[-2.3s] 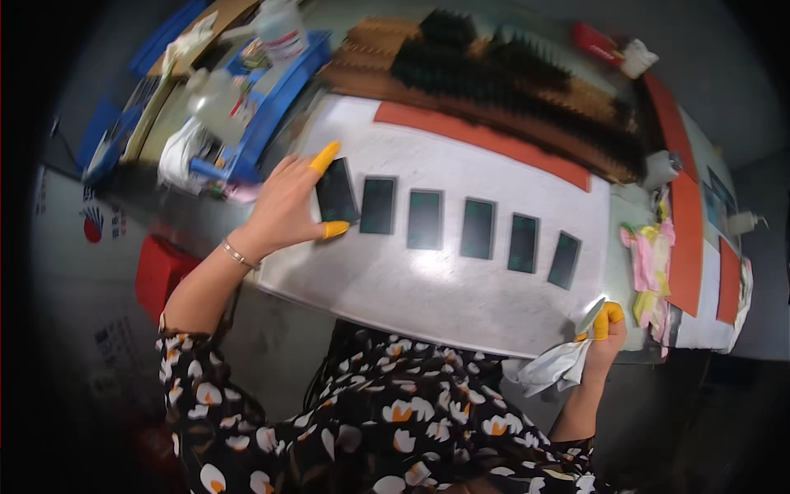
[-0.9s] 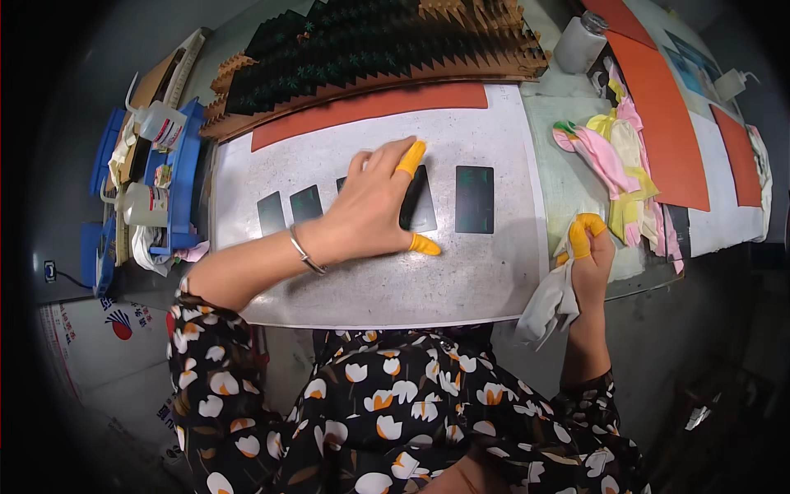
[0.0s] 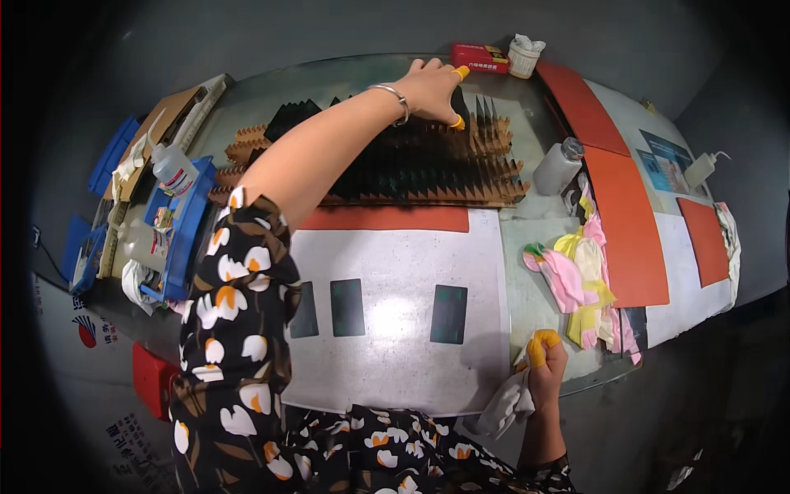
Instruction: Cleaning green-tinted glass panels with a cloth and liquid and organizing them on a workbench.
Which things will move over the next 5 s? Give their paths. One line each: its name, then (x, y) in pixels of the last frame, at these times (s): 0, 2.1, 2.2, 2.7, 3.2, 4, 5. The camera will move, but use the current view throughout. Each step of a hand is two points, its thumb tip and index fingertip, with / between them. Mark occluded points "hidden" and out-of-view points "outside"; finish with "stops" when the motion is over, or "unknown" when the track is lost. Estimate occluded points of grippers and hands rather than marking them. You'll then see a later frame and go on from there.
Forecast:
white cloth with green pad: (509, 398) (515, 397) (514, 403) (529, 414) (544, 408) (518, 397) (514, 401)
left hand: (453, 121)/(452, 83) (457, 144)/(461, 107) (452, 146)/(455, 116) (262, 344)/(251, 278) (287, 348)/(273, 289) (285, 345)/(265, 280) (444, 136)/(450, 100)
right hand: (532, 341)/(531, 340) (538, 353)/(538, 351) (539, 352)/(541, 349) (560, 355)/(558, 349) (576, 350)/(572, 344) (545, 340)/(544, 336) (539, 352)/(538, 348)

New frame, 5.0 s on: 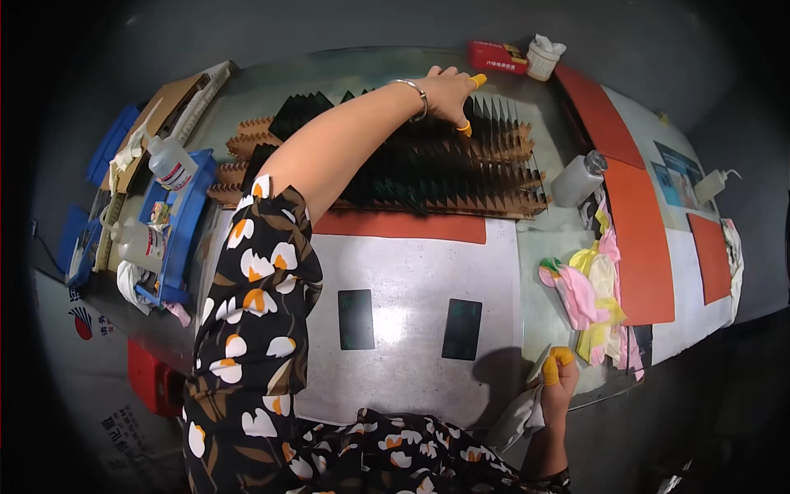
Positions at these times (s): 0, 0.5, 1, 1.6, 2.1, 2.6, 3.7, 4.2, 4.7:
dark green glass panel: (355, 319) (355, 319) (355, 319) (374, 213) hidden hidden hidden hidden hidden
dark green glass panel: (462, 329) (462, 329) (462, 329) (462, 329) (462, 329) (462, 329) (415, 93) hidden hidden
left hand: (459, 129)/(465, 91) (427, 196)/(448, 136) (363, 352)/(360, 285) (376, 243)/(384, 154) (454, 138)/(462, 105) (454, 320)/(462, 255) (412, 115)/(416, 57) (449, 120)/(454, 76) (381, 120)/(392, 78)
right hand: (548, 359)/(546, 355) (563, 359)/(560, 353) (568, 354)/(566, 348) (552, 346)/(551, 341) (543, 360)/(542, 354) (555, 339)/(552, 335) (547, 344)/(547, 340) (551, 353)/(550, 350) (556, 352)/(554, 348)

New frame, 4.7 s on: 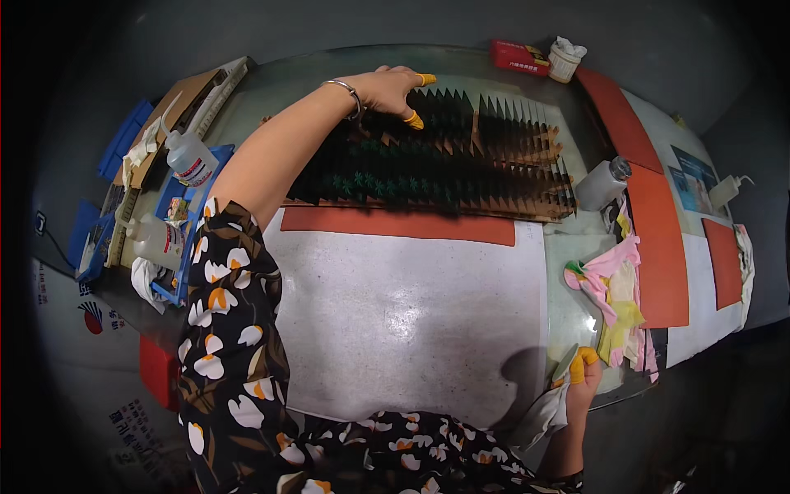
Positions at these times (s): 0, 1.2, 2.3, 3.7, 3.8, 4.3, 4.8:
dark green glass panel: hidden (460, 114) (443, 301) (464, 348) stops
dark green glass panel: hidden hidden hidden (315, 323) (304, 325) (297, 324) (297, 324)
left hand: (412, 127)/(421, 85) (453, 139)/(467, 86) (442, 320)/(459, 257) (318, 343)/(318, 279) (310, 346)/(308, 281) (332, 347)/(334, 294) (234, 303)/(207, 278)
right hand: (576, 358)/(573, 354) (571, 356)/(571, 353) (571, 349)/(569, 345) (584, 345)/(579, 340) (586, 348)/(582, 343) (594, 353)/(591, 345) (562, 343)/(554, 336)

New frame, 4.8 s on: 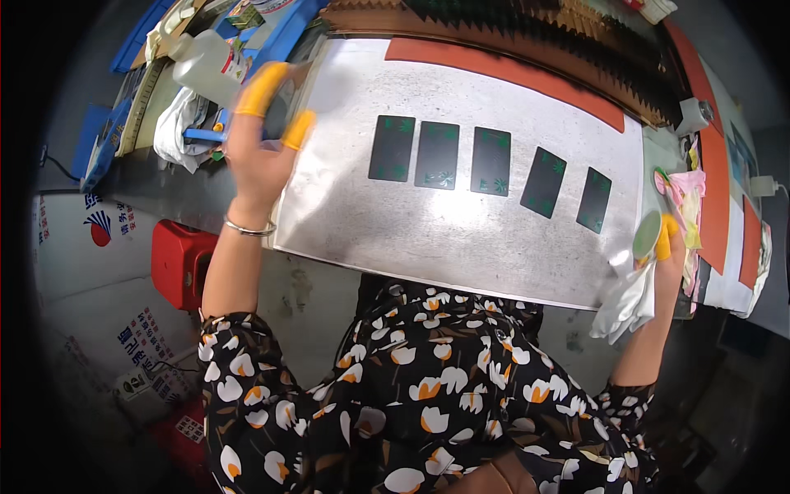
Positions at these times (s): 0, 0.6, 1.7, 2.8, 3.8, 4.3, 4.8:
white cloth with green pad: (628, 296) (299, 76) (524, 122) (592, 239) (579, 277) (541, 235) (530, 251)
translucent squeeze bottle: (210, 67) (207, 100) (201, 70) stops
left hand: (305, 114)/(277, 71) (227, 97)/(200, 90) (209, 80)/(175, 79) (540, 271)/(555, 223) (494, 259)/(510, 208) (489, 280)/(504, 231) (454, 262)/(456, 210)
right hand: (658, 224)/(649, 218) (250, 9)/(236, 31) (466, 15)/(449, 31) (585, 171)/(590, 170) (563, 216)/(570, 211) (532, 173)/(540, 167) (500, 193)/(512, 186)

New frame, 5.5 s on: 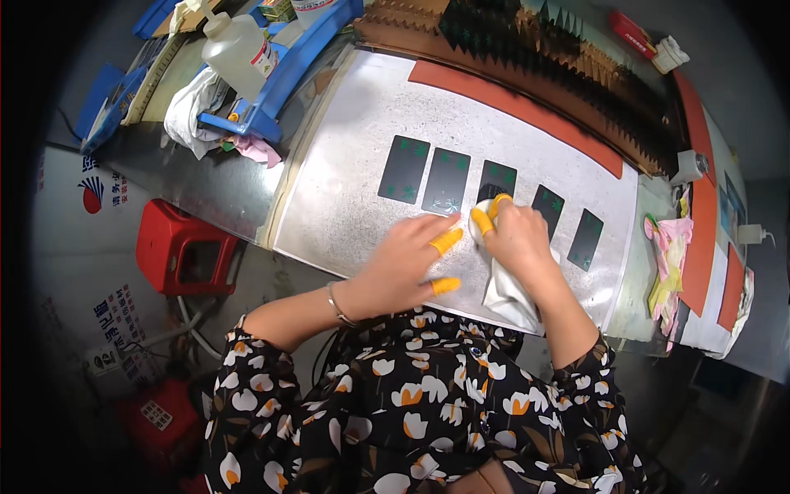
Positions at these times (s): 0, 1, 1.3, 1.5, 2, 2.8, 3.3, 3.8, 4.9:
white cloth with green pad: (504, 278) (466, 282) (462, 235) (448, 217) (452, 283) (606, 327) (614, 324) (609, 329) (607, 326)
dark green glass panel: (585, 240) (585, 240) (585, 240) (585, 240) (585, 240) (587, 230) (610, 224) stops
dark green glass panel: (546, 212) (546, 212) (546, 212) (546, 212) (546, 212) (546, 212) (546, 212) (557, 210) (574, 215)
dark green glass panel: (496, 188) (496, 188) (496, 188) (496, 188) (496, 188) (496, 188) (496, 188) (496, 188) (531, 173)
left hand: (450, 282)/(457, 233) (388, 256)/(389, 215) (384, 259)/(388, 219) (386, 258)/(392, 219) (376, 175)/(375, 132) (574, 246)/(599, 208) (547, 222)/(586, 167) (538, 228)/(577, 184) (494, 195)/(527, 139)
right hand: (486, 225)/(499, 217) (437, 233)/(452, 224) (434, 175)/(439, 164) (424, 149)/(432, 151) (395, 213)/(402, 211) (638, 285)/(633, 281) (643, 282)/(637, 281) (639, 290)/(633, 286) (639, 287)/(635, 281)

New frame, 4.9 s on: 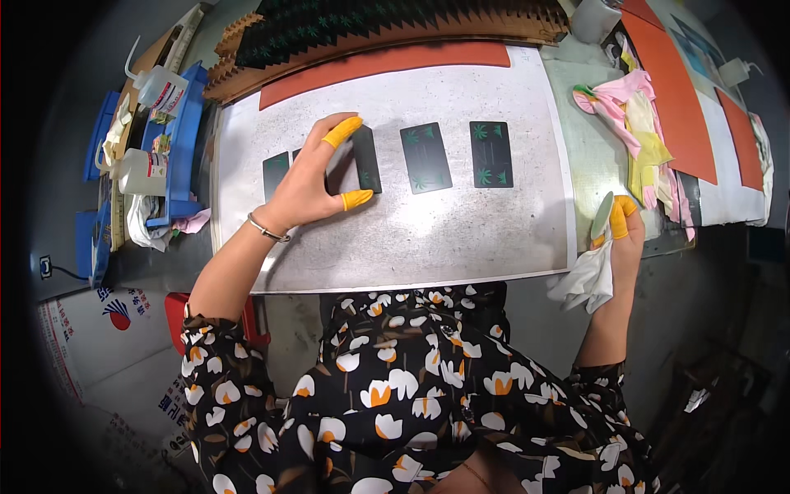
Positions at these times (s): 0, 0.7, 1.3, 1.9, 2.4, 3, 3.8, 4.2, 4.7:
white cloth with green pad: (589, 269) (591, 264) (598, 261) (588, 257) (604, 279) (615, 284) (627, 289) (621, 285) (220, 162)
translucent squeeze bottle: (142, 172) (142, 172) (142, 172) (142, 172) (142, 172) (142, 172) (142, 172) (142, 172) (155, 196)
dark green glass panel: (365, 161) (366, 186) stops
dark green glass panel: (299, 158) (325, 184) (315, 202) stops
dark green glass panel: (275, 175) (287, 179) (296, 182) (265, 194) (289, 220) stops
left hand: (364, 195)/(362, 124) (326, 206)/(327, 149) (303, 212)/(293, 141) (268, 223)/(251, 166) (268, 203)/(258, 172) (263, 212)/(257, 186) (264, 231)/(264, 194) (224, 229)/(211, 209) (175, 194)/(158, 192)
right hand: (613, 208)/(607, 202) (620, 202)/(612, 199) (626, 200)/(619, 196) (619, 196)/(611, 191) (639, 216)/(633, 211) (642, 225)/(638, 217) (653, 230)/(647, 227) (643, 201)/(630, 200) (168, 116)/(168, 134)

